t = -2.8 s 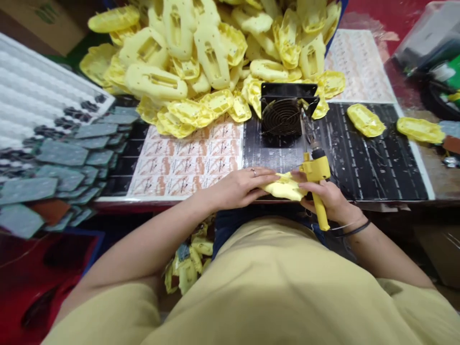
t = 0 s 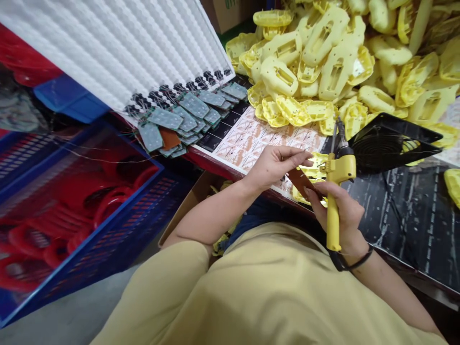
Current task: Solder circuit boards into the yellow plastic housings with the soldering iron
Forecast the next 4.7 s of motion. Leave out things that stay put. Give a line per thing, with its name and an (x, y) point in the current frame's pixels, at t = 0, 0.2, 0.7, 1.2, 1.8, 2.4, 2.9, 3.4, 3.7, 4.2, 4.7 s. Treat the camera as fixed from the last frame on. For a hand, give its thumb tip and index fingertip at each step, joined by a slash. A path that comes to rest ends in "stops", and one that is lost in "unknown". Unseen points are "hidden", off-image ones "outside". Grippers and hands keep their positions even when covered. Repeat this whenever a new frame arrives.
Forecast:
yellow soldering gun: (339, 170) (349, 178) (350, 190) (389, 244) (363, 236) (366, 236) (358, 232) (367, 229) (372, 226) (362, 223) (380, 222)
yellow plastic housing: (308, 195) (308, 195) (320, 191) (320, 195) stops
left hand: (320, 154)/(314, 157) (320, 154)/(313, 157) (305, 186)/(307, 189) stops
right hand: (307, 190)/(312, 186) (313, 202)/(321, 191) (325, 207)/(327, 202) (382, 258)/(394, 245) (364, 248)/(373, 247) (360, 249)/(365, 251) (361, 247)/(364, 245) unknown

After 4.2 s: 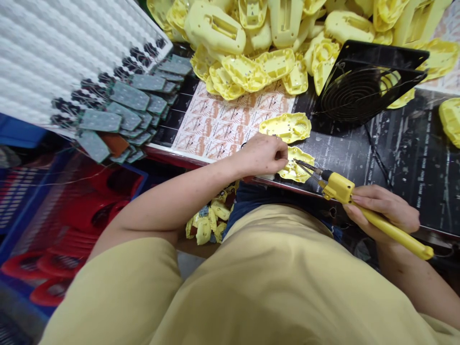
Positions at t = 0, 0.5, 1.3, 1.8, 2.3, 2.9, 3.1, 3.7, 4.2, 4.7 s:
yellow soldering gun: (339, 189) (358, 184) hidden hidden hidden (319, 110) (317, 115) (326, 129) (386, 163) (362, 177)
yellow plastic housing: (285, 127) (285, 127) (285, 127) (285, 127) (285, 127) (285, 127) (285, 127) (298, 140) (304, 144) (304, 144)
brown and green circuit board: hidden hidden hidden (178, 65) (210, 52) (274, 140) (273, 141) (254, 155) hidden hidden
left hand: (281, 161)/(283, 164) (278, 162)/(282, 166) (280, 132)/(292, 123) (173, 75)/(175, 64) (198, 58)/(202, 60) (260, 117)/(263, 116) (276, 104)/(273, 113) (284, 140)/(289, 143) (289, 138)/(295, 140) (292, 140)/(295, 144)
right hand: (340, 201)/(348, 205) (356, 197)/(362, 205) unknown

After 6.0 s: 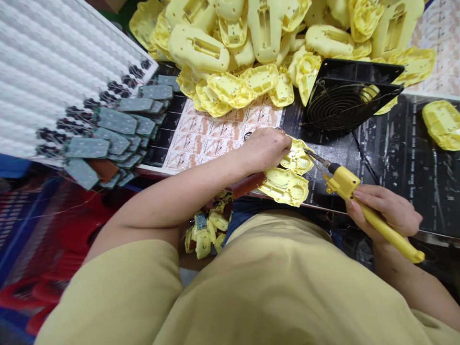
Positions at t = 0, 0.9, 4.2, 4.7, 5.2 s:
yellow soldering gun: (344, 182) (330, 188) hidden hidden (284, 144)
yellow plastic housing: (442, 125) (442, 125) hidden hidden (269, 167)
yellow plastic housing: hidden hidden outside (357, 174) (250, 189)
left hand: (286, 146)/(282, 152) (281, 154)/(284, 158) (221, 183)/(229, 177) (186, 166)/(198, 159) (224, 171)/(233, 158)
right hand: (342, 196)/(347, 197) (330, 202)/(337, 204) unknown

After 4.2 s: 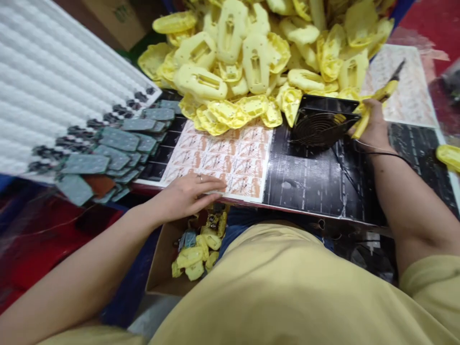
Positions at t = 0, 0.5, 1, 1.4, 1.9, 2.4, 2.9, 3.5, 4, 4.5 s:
yellow soldering gun: hidden hidden (274, 159) (267, 129) (268, 138) (288, 160) (274, 157) (274, 164) (292, 139) (304, 147)
yellow plastic housing: hidden hidden (262, 179) (263, 155) (262, 162) stops
yellow plastic housing: (449, 156) (333, 180) (249, 197) (257, 192) (273, 192) stops
brown and green circuit board: hidden hidden hidden hidden hidden hidden (223, 169) (258, 191) (241, 211) (250, 207)
left hand: (220, 195)/(225, 190) (187, 180)/(197, 173) (223, 184)/(230, 171) (256, 199)/(258, 181) (270, 201)/(271, 187) (87, 123)/(86, 131) (209, 166)/(211, 169) (241, 172)/(251, 166) (266, 184)/(260, 188) (273, 182)/(266, 181)

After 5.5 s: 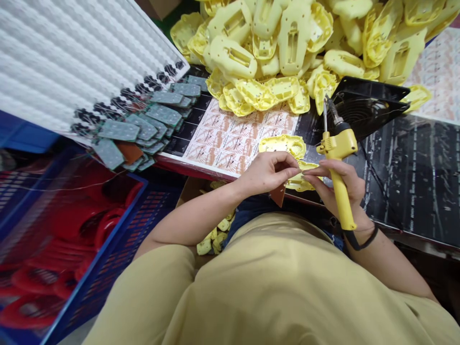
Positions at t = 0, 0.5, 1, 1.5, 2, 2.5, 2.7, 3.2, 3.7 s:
yellow soldering gun: (339, 145) (340, 159) (340, 178) (340, 196) (339, 197) (366, 195) (358, 196) (363, 198) (359, 199)
left hand: (305, 169)/(295, 173) (291, 167)/(291, 169) (291, 166)/(290, 168) (290, 166)/(289, 168) (290, 166)/(289, 168) (291, 166)/(290, 168) (291, 167)/(290, 169) (291, 173)/(290, 176) (288, 174)/(289, 176)
right hand: (304, 180)/(315, 165) (306, 191)/(313, 173) unknown

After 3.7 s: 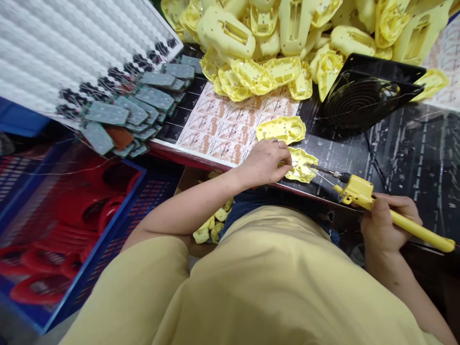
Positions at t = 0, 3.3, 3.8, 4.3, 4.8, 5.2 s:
yellow soldering gun: (358, 193) hidden hidden (364, 105) (328, 97) (316, 112)
brown and green circuit board: hidden hidden (161, 74) (264, 111) (279, 132) (274, 129)
left hand: (285, 165)/(286, 168) (292, 144)/(292, 132) (156, 78)/(154, 77) (255, 114)/(258, 108) (266, 122)/(268, 110) (264, 84)/(269, 101)

